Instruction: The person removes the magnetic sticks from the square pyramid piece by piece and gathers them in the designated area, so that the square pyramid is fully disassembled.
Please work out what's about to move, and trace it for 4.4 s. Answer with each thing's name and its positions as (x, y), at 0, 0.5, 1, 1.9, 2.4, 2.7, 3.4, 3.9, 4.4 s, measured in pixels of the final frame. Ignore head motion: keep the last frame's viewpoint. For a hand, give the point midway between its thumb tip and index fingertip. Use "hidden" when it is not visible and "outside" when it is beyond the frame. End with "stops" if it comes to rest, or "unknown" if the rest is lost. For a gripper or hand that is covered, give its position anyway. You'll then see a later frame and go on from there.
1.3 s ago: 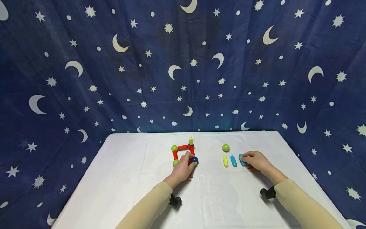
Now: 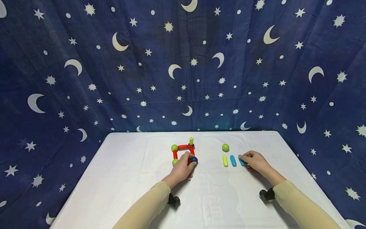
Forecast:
yellow magnetic stick: (191, 141) (199, 147) (202, 152) (200, 155) (202, 155) (202, 155) (246, 146) (250, 159) (250, 159)
red magnetic ball: (191, 146) (199, 153) (202, 159) (196, 162) stops
green magnetic ball: (174, 148) (182, 149) (187, 149) (196, 148) stops
green magnetic ball: (175, 163) (176, 163) (176, 161) (179, 147) stops
dark blue magnetic ball: (194, 160) (195, 167) (191, 171) (177, 162) stops
red magnetic stick: (182, 147) (191, 151) (194, 154) stops
red magnetic stick: (176, 155) (180, 156) (181, 155) (187, 148) stops
red magnetic stick: (192, 152) (198, 159) (197, 165) hidden hidden hidden hidden hidden hidden
left hand: (196, 161) (199, 168) (195, 173) (198, 163) stops
right hand: (245, 158) (229, 149) (202, 154) (202, 155) (204, 155) (205, 155) (248, 146) (253, 158) (252, 159)

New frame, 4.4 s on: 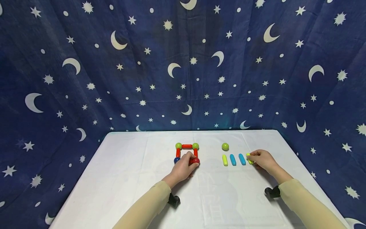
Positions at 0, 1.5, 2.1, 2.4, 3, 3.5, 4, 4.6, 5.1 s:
red magnetic ball: (196, 162) (198, 160) (201, 158) (206, 155) (205, 154) (197, 155) stops
green magnetic ball: (178, 146) (178, 146) (179, 147) (181, 148) (180, 148) (180, 156) (181, 181) stops
dark blue magnetic ball: (177, 161) (176, 160) (175, 160) (179, 165) (187, 175) (194, 185) (201, 188) stops
red magnetic stick: (196, 153) (196, 153) (198, 152) (201, 150) (201, 150) (195, 154) (189, 158) stops
red magnetic stick: (187, 146) (187, 146) (188, 147) (189, 146) (188, 146) (189, 156) (180, 173) stops
red magnetic stick: (178, 153) (178, 153) (178, 154) (179, 154) hidden hidden (191, 185) stops
red magnetic stick: hidden (191, 161) (188, 165) (187, 167) (185, 166) (201, 177) (205, 179) stops
left hand: (198, 163) (194, 163) (192, 168) (190, 170) (180, 162) (192, 183) (193, 159) stops
right hand: (252, 158) (198, 162) (202, 160) (206, 156) (205, 157) (198, 156) (196, 158) stops

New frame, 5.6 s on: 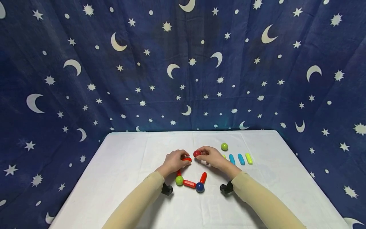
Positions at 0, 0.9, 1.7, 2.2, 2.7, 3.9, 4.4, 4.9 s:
red magnetic ball: (197, 154) (233, 144) stops
green magnetic ball: hidden (177, 161) (177, 161) (177, 161) (186, 157) stops
green magnetic ball: (180, 181) (180, 181) (180, 181) (180, 181) (181, 174) stops
red magnetic stick: (188, 160) (186, 161) (187, 161) (186, 161) (194, 159) (194, 158) (195, 158) (205, 153)
red magnetic stick: (179, 173) (179, 173) (179, 173) (179, 173) (184, 166) stops
left hand: (191, 161) (183, 163) (183, 163) (181, 162) (190, 157) stops
right hand: (198, 155) (236, 144) (236, 146) (233, 137) (197, 159) (195, 160) (196, 160) (206, 152)

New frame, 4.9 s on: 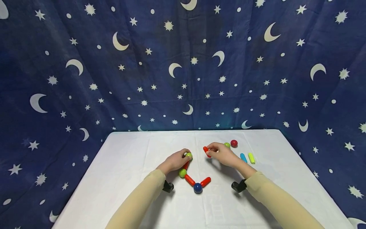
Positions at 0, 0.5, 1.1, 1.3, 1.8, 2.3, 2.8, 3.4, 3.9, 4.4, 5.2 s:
green magnetic ball: (189, 156) (189, 156) (189, 156) (189, 156) (188, 156) (189, 157) (196, 158) (199, 160) (200, 160) (200, 160) (229, 138)
dark blue magnetic ball: (198, 188) (198, 188) (198, 188) (198, 188) (198, 188) (198, 188) (189, 187) (181, 185) stops
red magnetic stick: (207, 152) (259, 153) (260, 157) stops
red magnetic stick: (186, 165) (186, 166) (186, 166) (186, 166) (186, 166) (186, 167) (191, 162) stops
red magnetic stick: (190, 181) (190, 181) (190, 181) (190, 181) (190, 181) (190, 181) (185, 177) (182, 176) stops
red magnetic stick: (206, 182) (206, 182) (206, 182) (206, 182) (206, 182) (206, 182) (199, 185) (192, 187) stops
left hand: (192, 157) (192, 157) (192, 157) (192, 157) (192, 157) (188, 158) (192, 163) stops
right hand: (208, 152) (261, 153) (262, 157) (262, 157) (262, 158) (264, 155) (235, 145) (199, 161) (200, 161) (200, 161) (231, 138)

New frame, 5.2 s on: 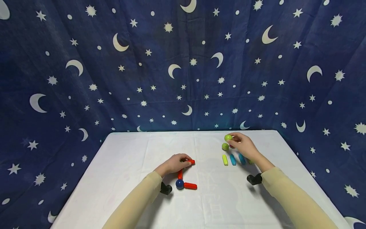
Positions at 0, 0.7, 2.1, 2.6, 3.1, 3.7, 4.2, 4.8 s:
green magnetic ball: (228, 138) (242, 144) stops
green magnetic ball: hidden hidden hidden (180, 165) (190, 162) stops
red magnetic stick: (191, 163) (191, 163) (190, 163) (190, 164) (198, 164) (198, 163) stops
red magnetic stick: (180, 175) (180, 175) (180, 175) (180, 175) (187, 172) stops
left hand: (193, 164) (192, 164) (190, 161) (182, 164) (193, 162) stops
right hand: (229, 138) (245, 143) (248, 140) (223, 138) (198, 165) stops

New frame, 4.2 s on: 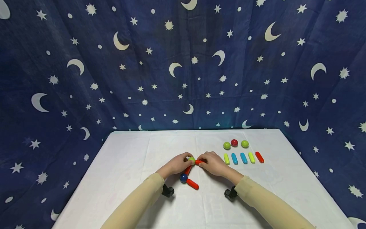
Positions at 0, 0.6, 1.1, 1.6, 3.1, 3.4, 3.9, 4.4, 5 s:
green magnetic ball: (192, 160) (192, 161) (192, 161) (192, 161) (192, 161) (192, 161) (201, 165) stops
red magnetic stick: (199, 162) (201, 161) (239, 142) (268, 148) (269, 157) stops
red magnetic stick: (188, 170) (188, 170) (188, 170) (188, 170) (188, 170) (187, 170) (191, 168) (194, 167) (195, 167)
red magnetic stick: (193, 184) (193, 184) (193, 184) (193, 184) (193, 184) (190, 184) (186, 182) stops
left hand: (195, 162) (195, 161) (195, 162) (195, 162) (195, 162) (196, 161) (201, 164) (195, 167) (194, 169)
right hand: (199, 164) (200, 163) (240, 141) (269, 147) (272, 155) (273, 148) (232, 147) (202, 164) (201, 166)

